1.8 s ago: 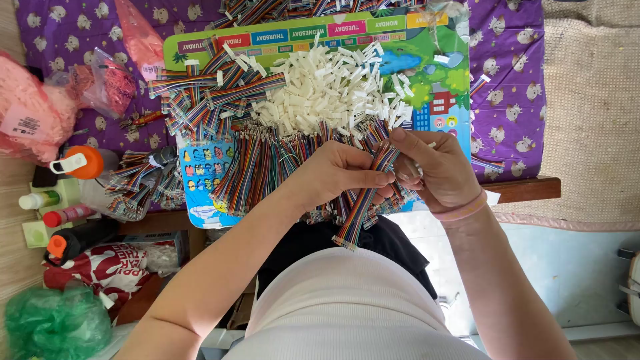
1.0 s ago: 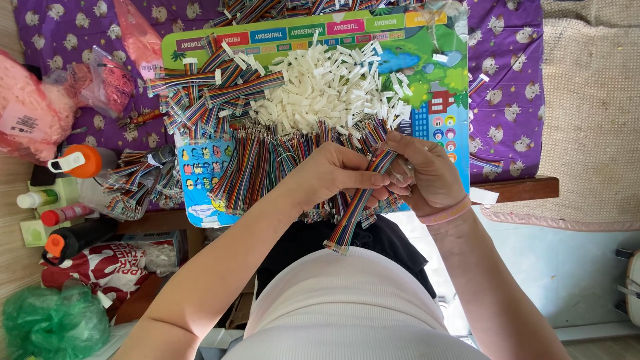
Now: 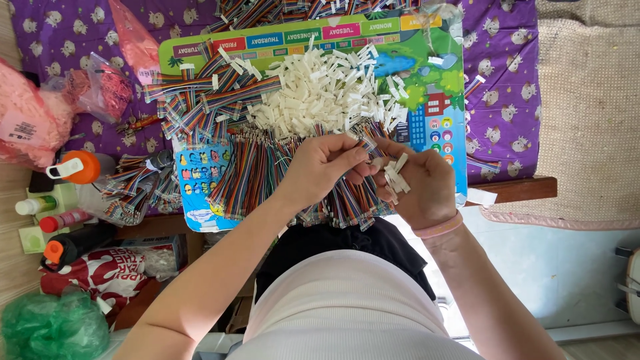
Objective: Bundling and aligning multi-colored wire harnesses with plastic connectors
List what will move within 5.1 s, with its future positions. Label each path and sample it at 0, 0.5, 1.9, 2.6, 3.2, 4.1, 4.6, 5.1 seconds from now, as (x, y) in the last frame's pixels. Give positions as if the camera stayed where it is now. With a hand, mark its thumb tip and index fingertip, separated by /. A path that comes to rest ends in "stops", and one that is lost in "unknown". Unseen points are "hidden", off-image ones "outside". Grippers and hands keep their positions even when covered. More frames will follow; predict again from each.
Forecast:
rainbow ribbon cable: (342, 180) (335, 206) (323, 199) (310, 196) (307, 196) stops
handful of white plastic connectors: (396, 175) (392, 184) (392, 198) (399, 193) (400, 196) (399, 179) (392, 183) (388, 188)
left hand: (365, 154)/(371, 162) (368, 193)/(371, 199) (367, 186)/(372, 190) (358, 192)/(358, 195) (358, 192)/(358, 195) (355, 193)/(356, 195) (355, 193)/(355, 198) (349, 193)/(349, 204)
right hand: (411, 155)/(374, 142) (385, 169)/(371, 151) (376, 184)/(370, 173) (382, 183)/(366, 168) (380, 183)/(362, 171) (372, 183)/(364, 175) (362, 186)/(360, 184) (360, 192)/(360, 188)

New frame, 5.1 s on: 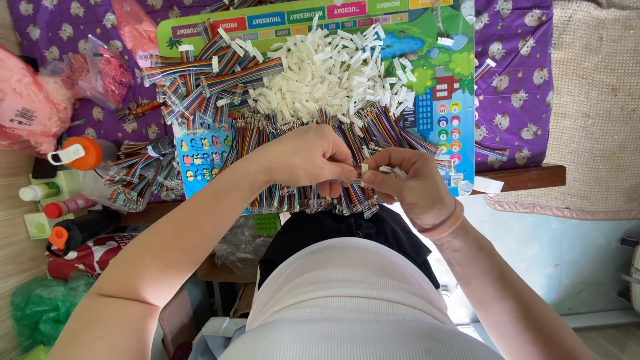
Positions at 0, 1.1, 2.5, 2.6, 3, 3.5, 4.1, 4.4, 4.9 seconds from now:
rainbow ribbon cable: (308, 183) (303, 151) (296, 134) (258, 87) (252, 56) stops
rainbow ribbon cable: hidden hidden (395, 154) (399, 154) (407, 155) (392, 106) (368, 113) (361, 114) (360, 171)
left hand: (352, 177)/(351, 188) (363, 161)/(358, 161) (342, 140)/(345, 145) (312, 81)/(318, 85) (325, 95)/(327, 76) (397, 146)/(403, 147) (390, 131)/(394, 131) (379, 112)/(385, 115) (391, 136)/(393, 142)
right hand: (363, 176)/(363, 172) (378, 159)/(370, 157) (386, 139)/(379, 144) (418, 128)/(414, 140) (437, 167)/(438, 166) (402, 161)/(397, 165) (383, 166)/(384, 172) (385, 170)/(386, 176) (397, 118)/(385, 129)

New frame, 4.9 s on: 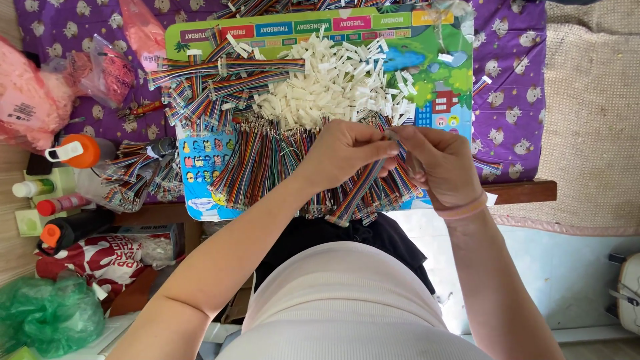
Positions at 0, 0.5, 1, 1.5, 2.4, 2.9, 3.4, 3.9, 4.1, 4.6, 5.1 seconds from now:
rainbow ribbon cable: (364, 180) (361, 188) (357, 193) (347, 180) (332, 192) (324, 189) (321, 184) stops
handful of white plastic connectors: hidden (406, 173) (402, 176) (409, 172) (407, 188) (405, 192) (405, 192) (408, 196) (407, 196) (411, 180) (405, 182)
left hand: (396, 147)/(398, 153) (385, 161)/(390, 161) (383, 165)/(384, 166) (375, 160)/(380, 162) (372, 190)/(375, 192) (371, 193)/(372, 193) (369, 188)/(374, 188) (366, 188)/(371, 187) (368, 188)/(374, 186) (366, 185)/(368, 190) (365, 189)/(367, 193)
right hand: (402, 131)/(390, 140) (395, 136)/(389, 152) (389, 140)/(384, 150) (403, 158)/(383, 135) (393, 176)/(380, 165) (393, 183)/(380, 169) (392, 179)/(378, 167) (385, 183)/(375, 173) (386, 182)/(375, 172) (381, 183)/(375, 177) (378, 180)/(373, 176)

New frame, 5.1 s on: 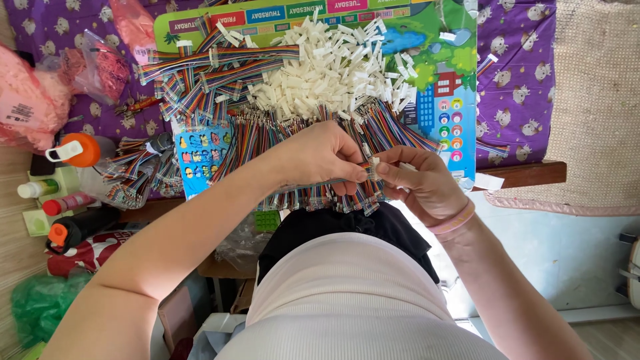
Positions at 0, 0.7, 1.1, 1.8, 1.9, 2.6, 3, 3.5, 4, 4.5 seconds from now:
rainbow ribbon cable: (318, 175) (312, 177) (313, 169) (279, 70) (277, 70) (284, 71) stops
rainbow ribbon cable: hidden hidden hidden hidden hidden (398, 147) (391, 146) (378, 116) (366, 167) (359, 184)
handful of white plastic connectors: (405, 170) (393, 175) hidden hidden hidden hidden (417, 203) (413, 191) (408, 179) (404, 167)
left hand: (363, 179)/(366, 182) (350, 180)/(352, 192) (355, 169)/(354, 185) (324, 82)/(323, 51) (335, 97)/(335, 59) (374, 159)/(371, 165) (390, 152)/(408, 150) (393, 149)/(399, 145) (396, 147)/(398, 146) (388, 166)/(392, 161)
right hand: (377, 169)/(372, 165) (361, 176)/(358, 172) (367, 167)/(364, 166) (418, 143)/(424, 145) (407, 163)/(425, 157) (408, 179)/(417, 187) (404, 173)/(393, 189) (380, 174)/(385, 191) (407, 124)/(393, 130) (394, 123)/(385, 137)

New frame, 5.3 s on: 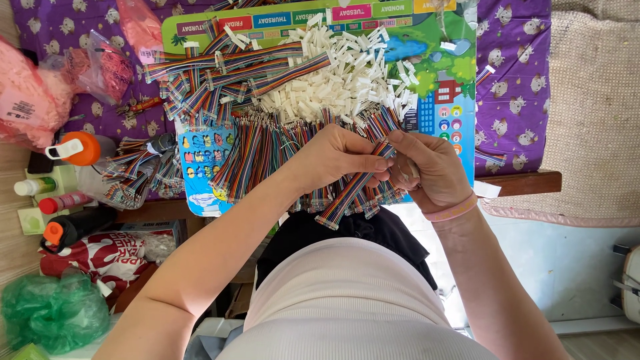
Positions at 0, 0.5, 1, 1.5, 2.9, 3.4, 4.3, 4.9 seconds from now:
rainbow ribbon cable: (356, 184) (351, 194) (343, 176) (344, 193) (324, 186) stops
handful of white plastic connectors: (405, 172) (400, 170) (396, 169) (402, 174) (409, 192) (410, 193) (410, 197) (412, 198)
left hand: (386, 167)/(390, 161) (388, 167)/(394, 169) (374, 151)/(378, 157) (379, 184)/(382, 189) (370, 190)/(370, 194) (370, 187)/(371, 188) stops
right hand: (393, 134)/(393, 158) (388, 133)/(380, 138) (402, 147)/(379, 136) (395, 163)/(378, 144) (396, 180)/(382, 169) (395, 180)/(382, 168) (386, 181)/(377, 173) (386, 183)/(379, 177)

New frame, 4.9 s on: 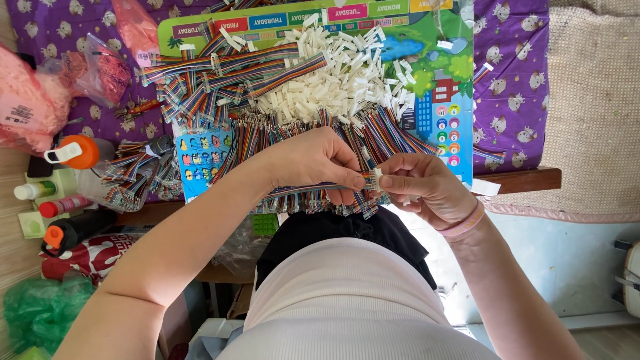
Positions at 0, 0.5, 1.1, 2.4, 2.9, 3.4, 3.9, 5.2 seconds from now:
rainbow ribbon cable: (314, 187) (319, 181) (313, 181) (310, 160) (286, 80) stops
rainbow ribbon cable: hidden hidden hidden hidden (398, 148) (387, 132) (379, 120) (360, 182)
handful of white plastic connectors: (408, 198) (410, 193) hidden hidden hidden (415, 202) hidden (405, 171)
left hand: (362, 188)/(363, 190) (366, 186)/(367, 190) (354, 181)/(359, 191) (354, 161)/(350, 174) (344, 102)/(347, 81) (398, 152)/(411, 148) (388, 158)/(399, 148) (388, 163)/(393, 158)
right hand: (382, 183)/(375, 178) (381, 176)/(377, 173) (372, 177)/(370, 172) (368, 163)/(361, 169) (403, 171)/(414, 181) (405, 159)/(395, 178) (384, 170)/(379, 179) (391, 131)/(384, 142)

